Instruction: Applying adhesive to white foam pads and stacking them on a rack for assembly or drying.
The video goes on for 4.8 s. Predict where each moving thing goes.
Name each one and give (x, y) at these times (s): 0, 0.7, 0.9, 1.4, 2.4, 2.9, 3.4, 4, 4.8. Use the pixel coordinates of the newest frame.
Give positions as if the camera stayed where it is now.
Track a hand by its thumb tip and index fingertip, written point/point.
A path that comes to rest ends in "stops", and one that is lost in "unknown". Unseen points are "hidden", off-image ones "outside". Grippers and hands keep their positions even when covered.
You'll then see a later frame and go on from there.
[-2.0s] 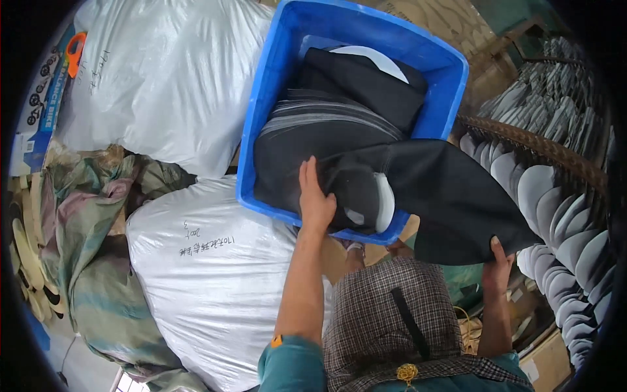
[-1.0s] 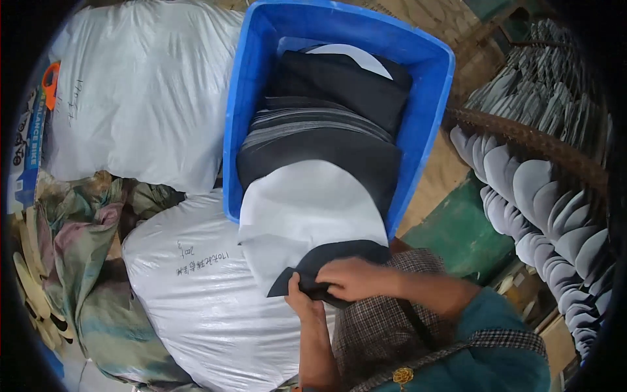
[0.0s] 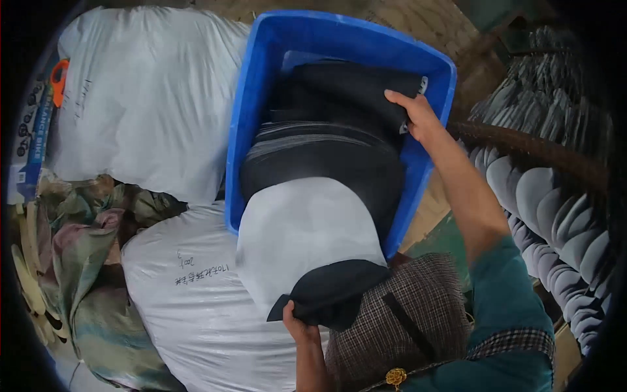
stack of black-and-white oval pads: (358, 96) (498, 352) (488, 368) outside (534, 347) (534, 346) (531, 341) (538, 358) (552, 366)
white oval pad with black backing: (331, 292) (310, 361) (390, 379) (506, 372) (563, 344) (559, 346) (555, 347) (555, 346) (562, 346)
white oval pad with black backing: (306, 230) (387, 316) (416, 344) (536, 354) (573, 334) (567, 335) (565, 334) (566, 334) (572, 333)
left hand: (292, 302)/(297, 295) (276, 354)/(281, 338) (466, 318)/(460, 299) (531, 364)/(530, 358) (579, 339)/(577, 334) (574, 342)/(573, 336) (571, 344)/(569, 337) (571, 342)/(569, 335) (577, 343)/(577, 334)
right hand: (388, 94)/(388, 91) (494, 359)/(485, 353) (485, 375)/(484, 365) outside (510, 368)/(513, 367) (518, 362)/(527, 357) (529, 353)/(525, 355) (539, 362)/(542, 359) (554, 370)/(556, 367)

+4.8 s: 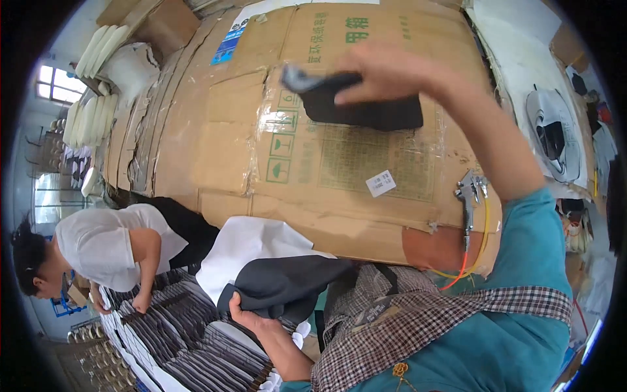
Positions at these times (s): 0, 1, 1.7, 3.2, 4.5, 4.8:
stack of black-and-white oval pads: (358, 98) (387, 175) (400, 162) (412, 144) stops
white oval pad with black backing: (282, 286) (296, 265) (298, 260) (337, 217) (264, 164) (282, 121)
white oval pad with black backing: (255, 247) (279, 223) (276, 215) (354, 160) (407, 151) (408, 150)
left hand: (236, 294)/(241, 279) (246, 270)/(254, 256) (250, 261)/(257, 248) (278, 207)/(294, 193) (243, 161)/(237, 151) (257, 117)/(254, 106)
right hand: (346, 100)/(340, 83) (422, 129)/(431, 123) (425, 107)/(424, 89) (367, 226)/(366, 209) (402, 223)/(391, 210) (404, 226)/(394, 205)

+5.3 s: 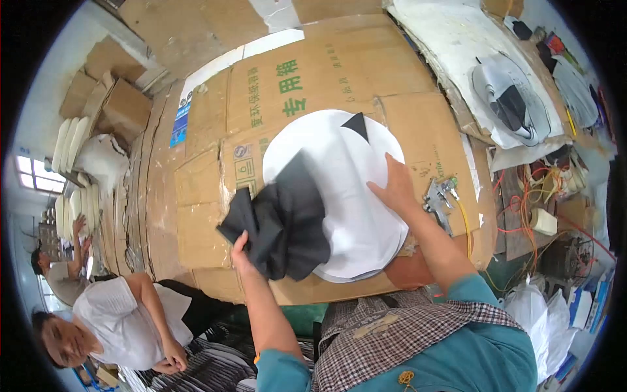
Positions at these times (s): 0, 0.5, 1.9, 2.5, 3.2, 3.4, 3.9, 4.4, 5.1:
white oval pad with black backing: (276, 223) (251, 256) (248, 264) (238, 287) (289, 274) (244, 246) (230, 234) stops
white oval pad with black backing: hidden hidden (260, 235) (243, 193) (332, 183) (334, 193) (335, 180) (330, 193) (339, 191)
white oval pad with black backing: (299, 191) (339, 192) (325, 197) (325, 197) hidden hidden hidden hidden hidden
left hand: (241, 235)/(246, 223) (251, 205)/(237, 202) (237, 277)/(224, 279) (189, 274)/(189, 269) (260, 272)/(257, 267) (194, 246)/(190, 241) (306, 192)/(294, 190) (310, 236)/(285, 229) (247, 258)/(228, 267)
right hand: (372, 187)/(384, 157) (397, 174)/(399, 172) (267, 239)/(262, 221) (302, 151)/(300, 159) (375, 135)/(375, 131) (367, 172)/(375, 155) (376, 174)/(375, 174) (386, 168)/(388, 158) (408, 199)/(409, 177)

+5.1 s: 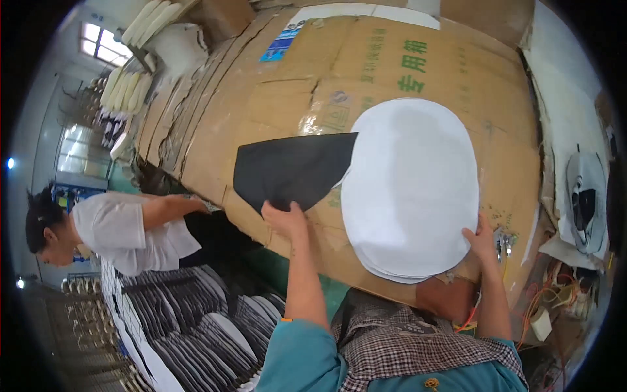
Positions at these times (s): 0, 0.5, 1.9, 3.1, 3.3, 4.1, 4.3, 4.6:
white oval pad with black backing: (292, 171) (288, 176) (413, 181) (411, 190) stops
metal adhesive spray gun: (503, 242) (503, 242) (503, 242) (500, 348) (486, 370) outside outside outside
left hand: (292, 204)/(269, 203) (258, 191)/(256, 198) (413, 207)/(416, 185) (412, 288)/(419, 267) (410, 293)/(419, 274) (411, 288)/(414, 274) (412, 292)/(414, 278) (409, 295)/(413, 277)
right hand: (465, 230)/(475, 211) (419, 202)/(429, 169) (477, 199)/(485, 186) (482, 364)/(501, 329) (471, 382)/(490, 352) outside/(499, 383) outside/(486, 389) outside

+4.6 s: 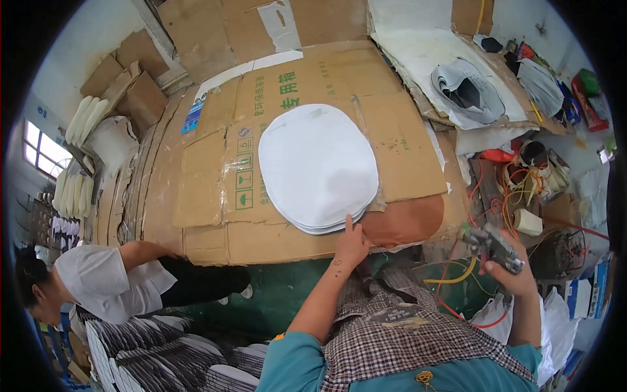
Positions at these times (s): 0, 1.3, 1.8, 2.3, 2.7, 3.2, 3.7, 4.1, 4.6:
white oval pad with black backing: (318, 166) (318, 166) (318, 166) (318, 165) (318, 163) (319, 162) (260, 215) (219, 201) (70, 364)
metal adhesive spray gun: (493, 247) (477, 258) (472, 248) (474, 215) (453, 180) (410, 171) (395, 181) (399, 181) (401, 180)
left hand: (365, 242)/(359, 228) (366, 243)/(361, 227) (367, 243)/(362, 227) (302, 220)/(293, 218) (299, 216)/(297, 218) (300, 200)/(296, 196) (218, 217)/(213, 206) (197, 238)/(184, 223) (281, 235)/(276, 234)
right hand: (488, 266)/(486, 231) (477, 276)/(476, 236) (467, 273)/(461, 236) (472, 238)/(464, 204) (450, 194)/(445, 178) (411, 181)/(407, 174) (399, 192)/(395, 187) (404, 188)/(401, 185) (406, 185)/(403, 186)

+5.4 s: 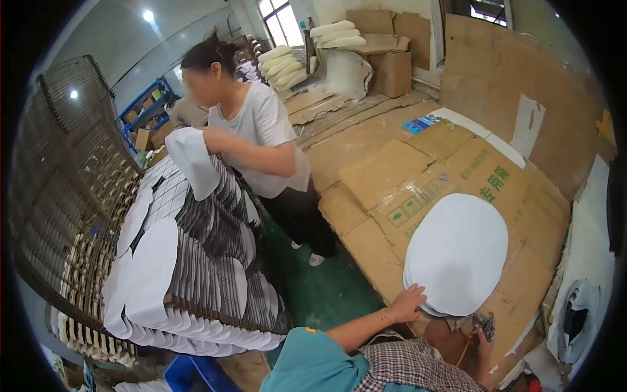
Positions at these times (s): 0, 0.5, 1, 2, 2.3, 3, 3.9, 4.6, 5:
white oval pad with black backing: (457, 254) (457, 254) (457, 254) (457, 254) (457, 254) (457, 254) (460, 256) (460, 254) (469, 241)
metal adhesive spray gun: (484, 326) (480, 359) outside outside outside outside outside outside (481, 388)
left hand: (417, 312)/(425, 297) (416, 324)/(427, 310) (418, 325)/(430, 315) (414, 327)/(425, 318) (413, 328)/(425, 317) (415, 329)/(425, 318) (418, 289)/(418, 280) (416, 262)/(418, 261) (425, 248)/(430, 237)
right hand: (481, 329)/(480, 330) (476, 362)/(476, 360) outside/(465, 387) outside outside outside outside outside/(486, 386) outside/(483, 381)

